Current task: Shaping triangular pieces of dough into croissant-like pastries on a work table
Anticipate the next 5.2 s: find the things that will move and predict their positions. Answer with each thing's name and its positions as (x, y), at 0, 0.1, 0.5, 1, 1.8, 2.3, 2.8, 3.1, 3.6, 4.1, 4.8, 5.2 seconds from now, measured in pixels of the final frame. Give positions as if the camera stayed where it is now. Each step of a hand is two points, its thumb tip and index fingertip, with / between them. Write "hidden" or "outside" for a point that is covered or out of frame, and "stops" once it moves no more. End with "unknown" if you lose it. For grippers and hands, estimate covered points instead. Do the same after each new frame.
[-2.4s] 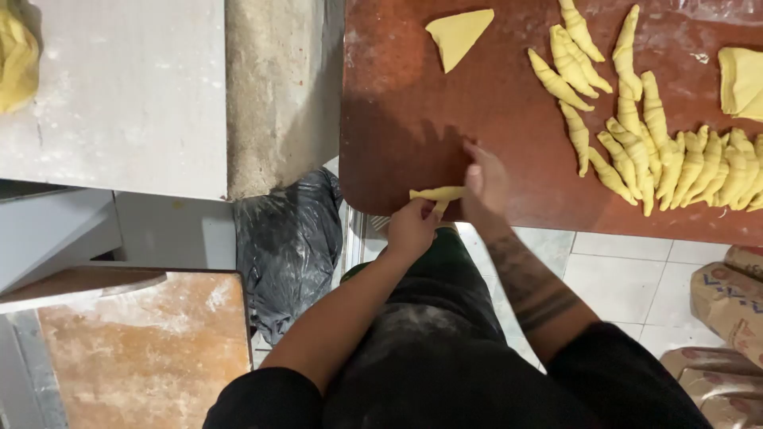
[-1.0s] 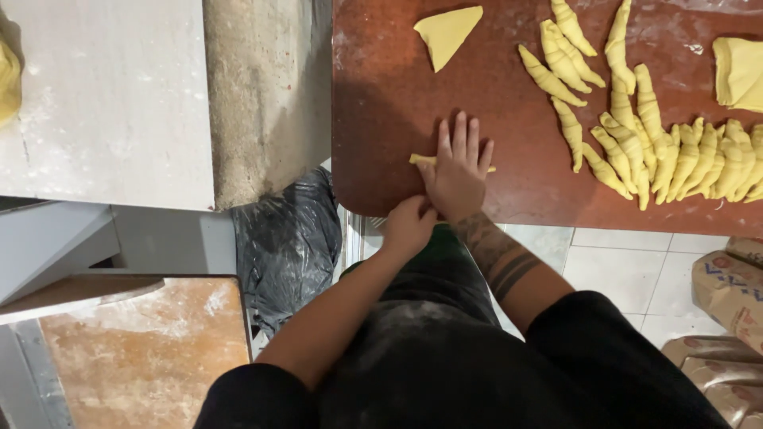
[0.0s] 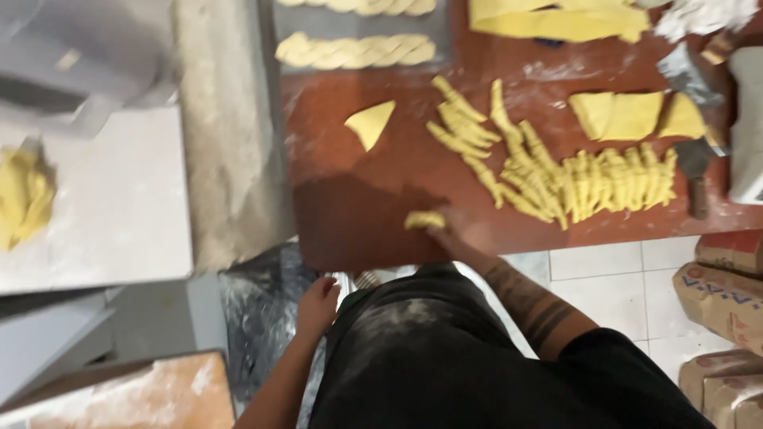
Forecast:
rolled dough croissant: (429, 220) (482, 164) (535, 121) stops
yellow dough piece: (371, 123) (371, 123) (371, 123) (371, 123) (371, 123) (371, 123) (371, 123) (371, 123) (371, 123) (397, 142) (386, 154) (389, 158)
yellow dough piece: hidden hidden hidden (564, 133) (412, 186) (409, 131) stops
yellow dough piece: hidden hidden hidden hidden hidden hidden (379, 182) (380, 189) (439, 170) stops
yellow dough triangle: hidden hidden hidden hidden hidden (356, 182) (366, 194) (368, 199) (357, 165) (344, 166) stops
left hand: (339, 285)/(336, 279) (339, 278)/(336, 274) (380, 248)/(375, 243) (431, 201)/(421, 198) (391, 179)/(391, 177) (334, 175)/(337, 169) (354, 179)/(359, 176) (357, 180)/(358, 175) (335, 141)/(329, 122) (394, 134)/(387, 126) (383, 147)/(381, 140) (381, 161)/(379, 158)
right hand: (409, 224)/(417, 204) (483, 180)/(494, 175) (586, 113)/(591, 91) (567, 140)/(567, 116) (421, 193)/(426, 195) (417, 172)/(427, 170) (362, 197)/(371, 193) (374, 194)/(376, 197) (461, 189)/(474, 189) (394, 171)/(405, 159) (382, 150)/(389, 160) (384, 176)/(390, 176)

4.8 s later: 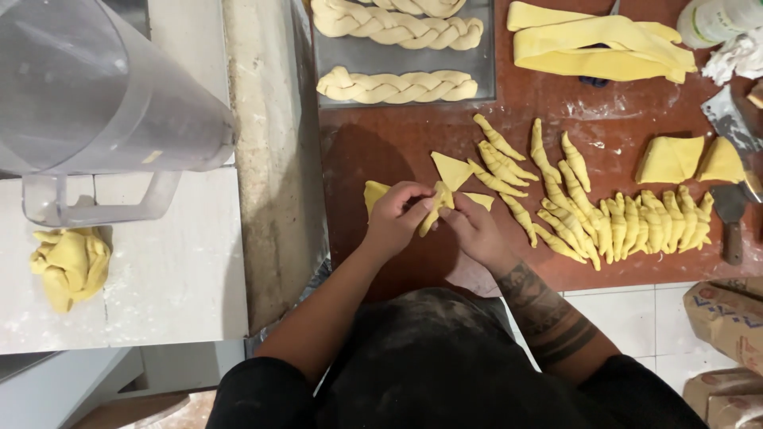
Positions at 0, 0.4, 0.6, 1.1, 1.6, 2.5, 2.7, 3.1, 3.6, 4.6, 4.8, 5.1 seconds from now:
yellow dough piece: (436, 206) (440, 210) (443, 225) (470, 268) (473, 268) (419, 238) (419, 238) (419, 266) (419, 255) (418, 263) (419, 253) (423, 228)
yellow dough triangle: hidden hidden (419, 211) (366, 171) stops
left hand: (436, 203)/(434, 195) (436, 219)/(433, 215) (400, 199)/(406, 194) (471, 258)/(470, 254) (453, 295)/(445, 308) (412, 306)/(423, 311) (415, 301)/(426, 306) (415, 307)/(426, 324) (412, 312)/(421, 321) (413, 310)/(422, 327) (410, 309)/(417, 310) (418, 300)/(426, 305)
right hand: (436, 206)/(442, 216) (436, 231)/(440, 229) (454, 230)/(453, 235) (488, 253)/(488, 257) (490, 224)/(492, 241) (399, 199)/(422, 194) (397, 197)/(421, 189) (379, 219)/(410, 178) (421, 246)/(423, 229) (381, 242)/(408, 192) (405, 239)/(418, 206) (433, 219)/(435, 214)

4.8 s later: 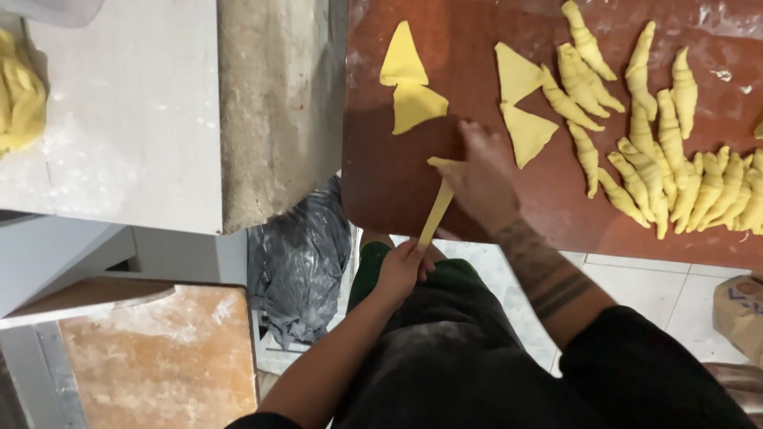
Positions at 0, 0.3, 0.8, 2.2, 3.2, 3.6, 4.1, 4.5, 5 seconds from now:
yellow dough piece: (447, 181) (457, 153) (456, 165) (460, 142) (448, 187) (444, 217) (555, 173) (613, 142) (613, 142)
yellow dough piece: (527, 132) (527, 132) (527, 132) (527, 132) (527, 132) (527, 132) (527, 132) (527, 132) (483, 206)
left hand: (424, 244)/(431, 247) (435, 235)/(444, 243) (432, 220)/(443, 232) (449, 180)/(456, 185) (400, 254)/(399, 254) (381, 263)/(382, 259) (405, 178)/(401, 172) (459, 175)/(457, 167) (479, 217)/(471, 195)
right hand: (435, 160)/(460, 121) (472, 145)/(476, 138) (434, 103)/(469, 59) (468, 160)/(477, 134) (419, 158)/(449, 107) (445, 231)/(451, 199) (555, 197)/(567, 193) (530, 151)/(544, 149) (500, 195)/(487, 179)

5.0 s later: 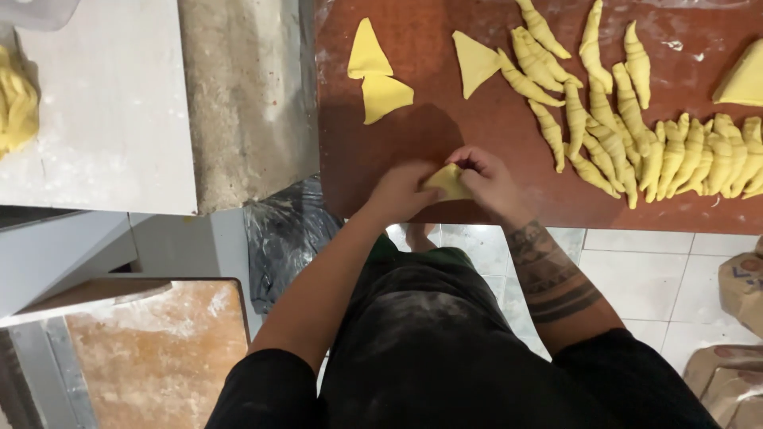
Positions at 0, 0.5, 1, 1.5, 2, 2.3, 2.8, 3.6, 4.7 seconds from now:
yellow dough piece: (448, 182) (437, 164) (426, 146) (422, 176) (422, 160) (429, 130) (423, 157) (415, 187) (422, 105)
left hand: (446, 193)/(439, 175) (421, 203)/(418, 224) (424, 204)/(433, 216) (422, 219)/(429, 228) (416, 222)/(420, 234) (418, 210)/(423, 211) (414, 229)/(423, 236) (413, 240)/(418, 239) (431, 170)/(443, 186)
right hand: (465, 173)/(452, 158) (425, 116)/(449, 125) (409, 100)/(435, 96) (384, 147)/(419, 103) (418, 136)/(433, 111) (440, 121)/(442, 105) (395, 101)/(424, 58) (417, 188)/(425, 153) (385, 92)/(407, 52)

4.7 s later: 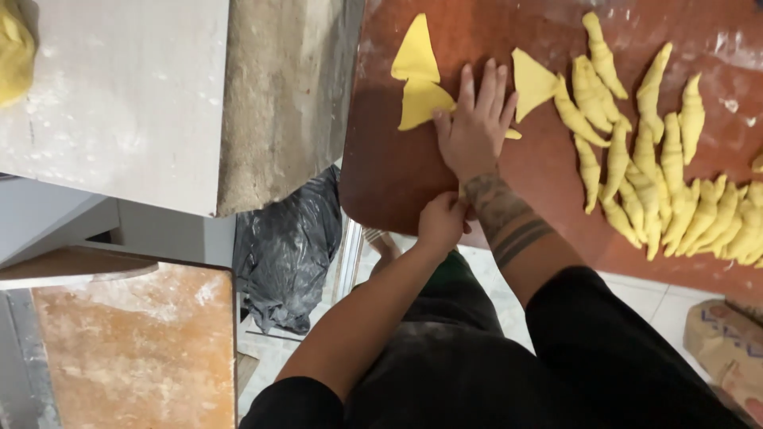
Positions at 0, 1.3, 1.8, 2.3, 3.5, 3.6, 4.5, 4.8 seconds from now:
yellow dough piece: (532, 82) (532, 82) (532, 82) (532, 82) (476, 200) (473, 198) (487, 109) (479, 131)
yellow dough piece: (480, 132) (444, 212) (441, 240) (562, 173) (605, 154) stops
left hand: (465, 195)/(472, 212) (405, 255)/(402, 252) (332, 285)/(335, 282) (374, 241)/(372, 233) (501, 228)/(483, 219) (495, 227)/(482, 226) (460, 183)/(468, 191) (462, 180)/(472, 188)
right hand: (435, 106)/(467, 67) (394, 208)/(434, 166) (401, 247)/(427, 203) (550, 182)/(566, 169) (471, 168)/(475, 178) (467, 170)/(471, 180) (501, 29)/(520, 41) (480, 35)/(519, 4)

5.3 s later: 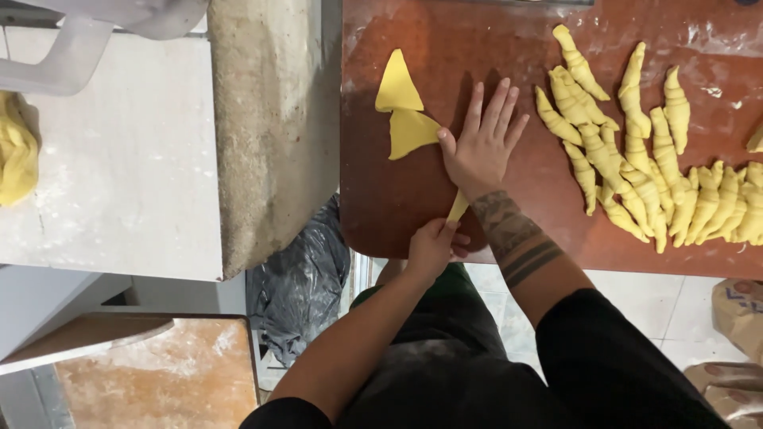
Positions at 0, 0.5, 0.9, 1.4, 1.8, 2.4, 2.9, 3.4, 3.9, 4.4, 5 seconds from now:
yellow dough piece: (463, 197) (466, 186) (480, 126) (465, 160) (463, 162) (474, 161) (469, 174) (471, 179) (465, 195) (455, 224) (469, 155)
left hand: (454, 221)/(463, 229) (450, 235)/(456, 241) (468, 181)/(473, 187) (446, 226)/(454, 231) (448, 226)/(454, 230) (459, 211)/(468, 220) (459, 229)/(462, 237) (453, 247)/(458, 250) (449, 244)/(454, 248) (441, 260)/(445, 262) (469, 200)/(475, 207)
right hand: (437, 128)/(481, 83) (477, 167)/(491, 141) (489, 112)/(495, 102) (429, 141)/(473, 91) (461, 169)/(471, 145) (459, 87)/(499, 48) (431, 161)/(472, 120) (432, 150)/(484, 114) (430, 160)/(462, 123) (422, 206)/(448, 173) (472, 170)/(483, 156)

